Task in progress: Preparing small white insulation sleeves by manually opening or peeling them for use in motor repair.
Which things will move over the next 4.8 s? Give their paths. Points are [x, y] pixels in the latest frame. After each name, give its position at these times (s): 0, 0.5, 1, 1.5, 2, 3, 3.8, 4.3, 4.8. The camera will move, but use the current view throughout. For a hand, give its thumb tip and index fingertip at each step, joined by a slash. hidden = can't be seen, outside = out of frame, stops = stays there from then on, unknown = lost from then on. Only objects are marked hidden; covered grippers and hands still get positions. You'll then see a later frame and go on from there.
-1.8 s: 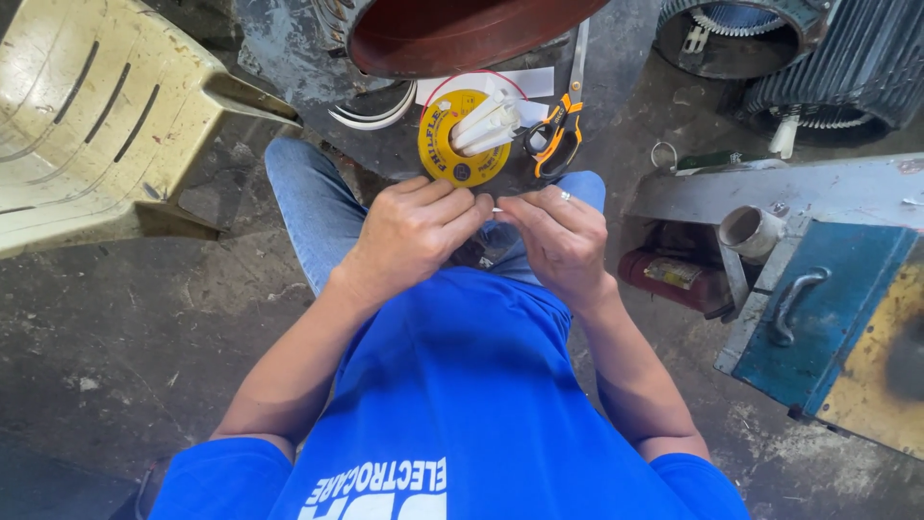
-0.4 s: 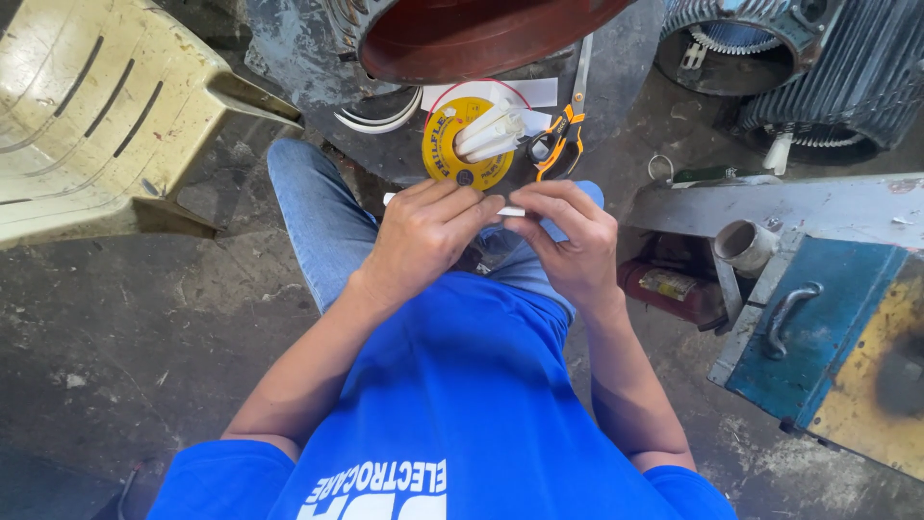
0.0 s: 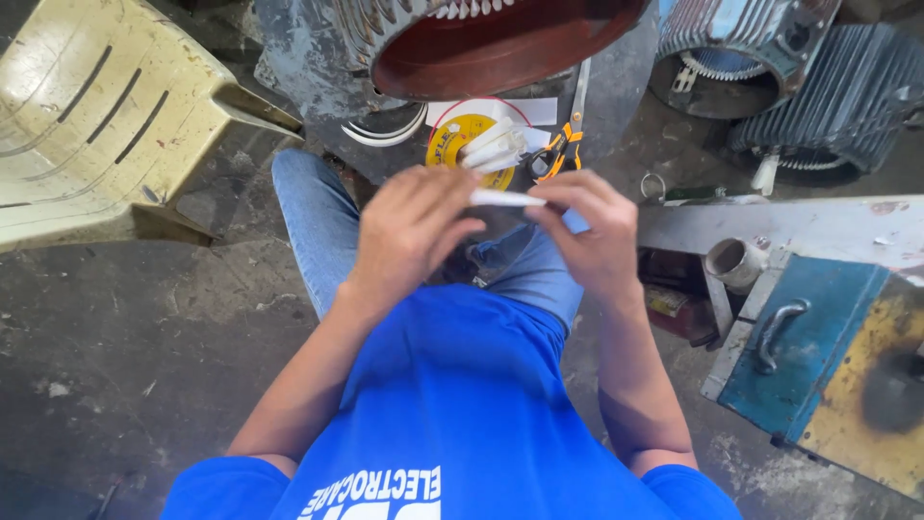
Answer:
white insulation paper strip: [505, 199] [491, 154] [480, 159] hidden hidden hidden hidden hidden hidden
white insulation paper strip: [390, 134] [390, 134] [405, 132] [419, 126] [482, 186] [504, 214] [493, 228] stops
left hand: [488, 217]/[484, 183] [394, 194]/[385, 187] [398, 158]/[388, 133] [427, 157]/[397, 149] [494, 218]/[487, 220] [486, 212]/[488, 199] [489, 232]/[499, 218] [492, 226]/[498, 220] [488, 220]/[496, 219]
right hand: [524, 203]/[529, 192] [527, 147]/[532, 150] [462, 203]/[488, 146] [511, 232]/[544, 185] [496, 207]/[489, 194] [504, 226]/[512, 207] [496, 236]/[495, 228] [502, 231]/[495, 222] [496, 226]/[494, 223]

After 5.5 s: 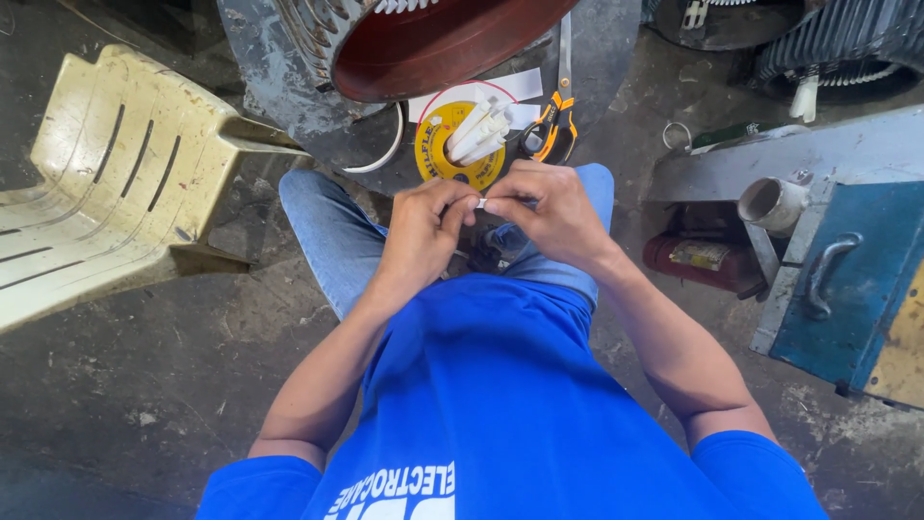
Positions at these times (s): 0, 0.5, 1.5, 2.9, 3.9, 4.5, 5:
white insulation paper strip: [479, 204] [478, 208] [485, 215] [489, 214] [513, 213] [510, 213] [496, 206]
left hand: [477, 197]/[484, 203] [476, 196]/[472, 214] [484, 206]/[494, 212] [476, 218]/[487, 226] [509, 216]/[522, 219] [506, 211]/[521, 226] [492, 214]/[503, 223]
right hand: [488, 203]/[481, 201] [485, 214]/[481, 214] [491, 213]/[489, 214] [507, 209]/[503, 208] [518, 196]/[522, 207] [516, 197]/[517, 210] [494, 202]/[500, 207]

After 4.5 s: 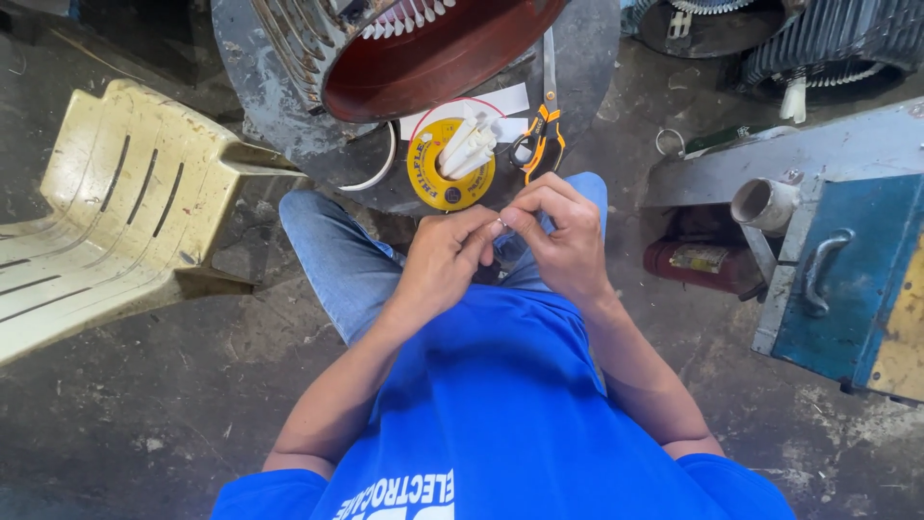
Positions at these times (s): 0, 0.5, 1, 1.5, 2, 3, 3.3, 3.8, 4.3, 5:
white insulation paper strip: [500, 222] [484, 216] [485, 210] [477, 232] [484, 240] [473, 230] [471, 233] [470, 214] [475, 214] [476, 232]
left hand: [495, 221]/[510, 235] [482, 224]/[493, 232] [478, 226]/[497, 225] [473, 238]/[475, 232] [477, 253]/[487, 226] [461, 237]/[472, 221] [466, 240]/[471, 225] [451, 228]/[453, 211] [464, 224]/[469, 202] [472, 236]/[480, 235]
right hand: [504, 206]/[505, 219] [483, 212]/[489, 217] [479, 226]/[465, 206] [476, 244]/[475, 241] [485, 250]/[486, 227] [466, 240]/[475, 219] [476, 228]/[478, 227] [483, 214]/[487, 209] [479, 217]/[475, 197] [479, 232]/[484, 237]

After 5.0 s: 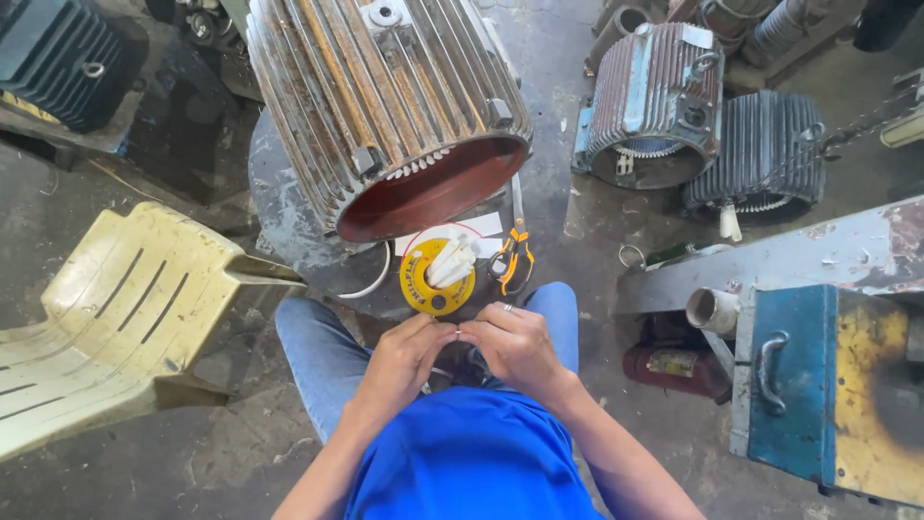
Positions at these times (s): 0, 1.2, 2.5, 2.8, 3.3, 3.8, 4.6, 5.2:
white insulation paper strip: [458, 331] [460, 345] [464, 344] [462, 341] [466, 338] [464, 332] [464, 318] [449, 291]
left hand: [454, 334]/[461, 333] [448, 352]/[450, 341] [459, 347]/[461, 348] [458, 343]/[461, 348] [461, 342]/[463, 341] [459, 335]/[460, 338] [456, 323]/[454, 325] [429, 311]/[416, 281]
right hand: [460, 330]/[464, 335] [470, 349]/[466, 337] [468, 345]/[469, 343] [464, 341]/[463, 341] [470, 338]/[468, 333] [464, 334]/[462, 329] [468, 321]/[468, 311] [484, 292]/[483, 280]

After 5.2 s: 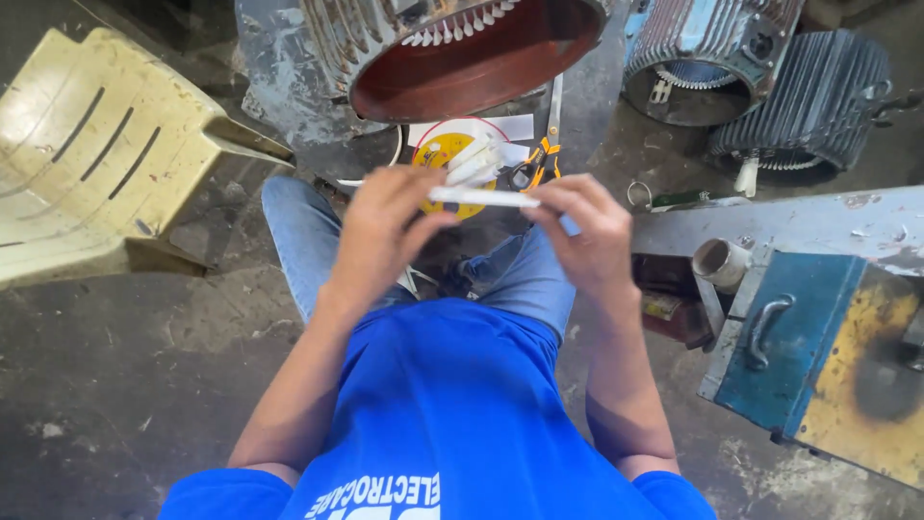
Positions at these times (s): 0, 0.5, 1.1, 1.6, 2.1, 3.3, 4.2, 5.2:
white insulation paper strip: [484, 196] [459, 171] hidden hidden hidden hidden hidden hidden
white insulation paper strip: [396, 156] [396, 156] [403, 161] [402, 157] [497, 229] [515, 231] [483, 213] [475, 213]
left hand: [457, 216]/[448, 178] [381, 188]/[375, 174] [396, 177]/[388, 178] [386, 170]/[383, 174] [475, 253]/[480, 237] [495, 227]/[500, 226] [475, 203]/[482, 206] [468, 200]/[468, 220]
right hand: [525, 204]/[527, 190] [477, 173]/[468, 148] [497, 230]/[529, 177] [495, 254]/[520, 205] [508, 242]/[498, 230] [499, 241]/[500, 223] [485, 217]/[485, 210] [479, 211]/[476, 218]

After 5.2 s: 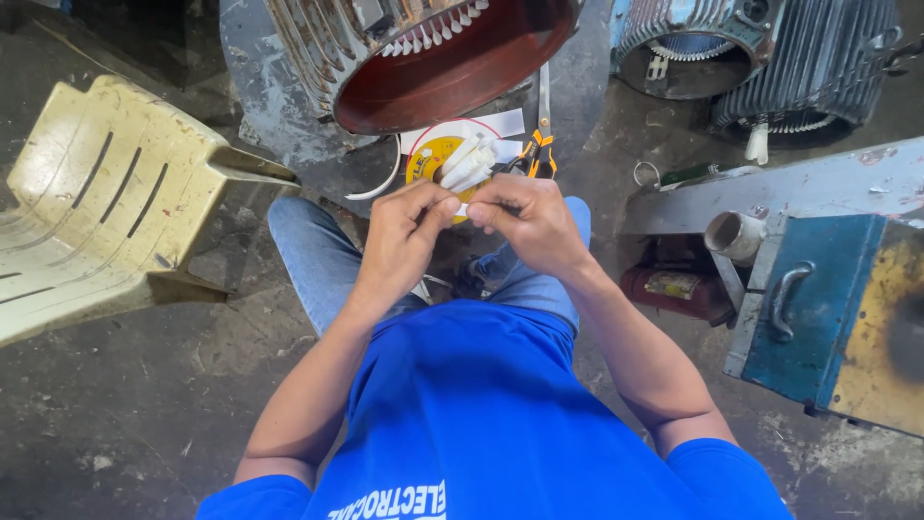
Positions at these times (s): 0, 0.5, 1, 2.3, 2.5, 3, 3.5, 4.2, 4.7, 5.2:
white insulation paper strip: [462, 209] [464, 216] [472, 220] [477, 217] [476, 218] [487, 227] [485, 223] [486, 232] [499, 237] [497, 240]
left hand: [456, 197]/[459, 217] [463, 207]/[461, 220] [472, 217]/[474, 227] [478, 215]/[483, 219] [474, 214]/[480, 219] [485, 232]/[493, 231] [474, 226]/[482, 232] [483, 241]/[491, 238] [499, 245]/[504, 241] [496, 250]/[500, 246]
right hand: [469, 207]/[467, 215] [469, 219]/[468, 224] [479, 225]/[473, 218] [482, 223]/[483, 220] [484, 221]/[482, 218] [494, 230]/[488, 224] [502, 223]/[494, 217] [499, 225]/[495, 214] [504, 223]/[502, 212] [497, 223]/[508, 238]

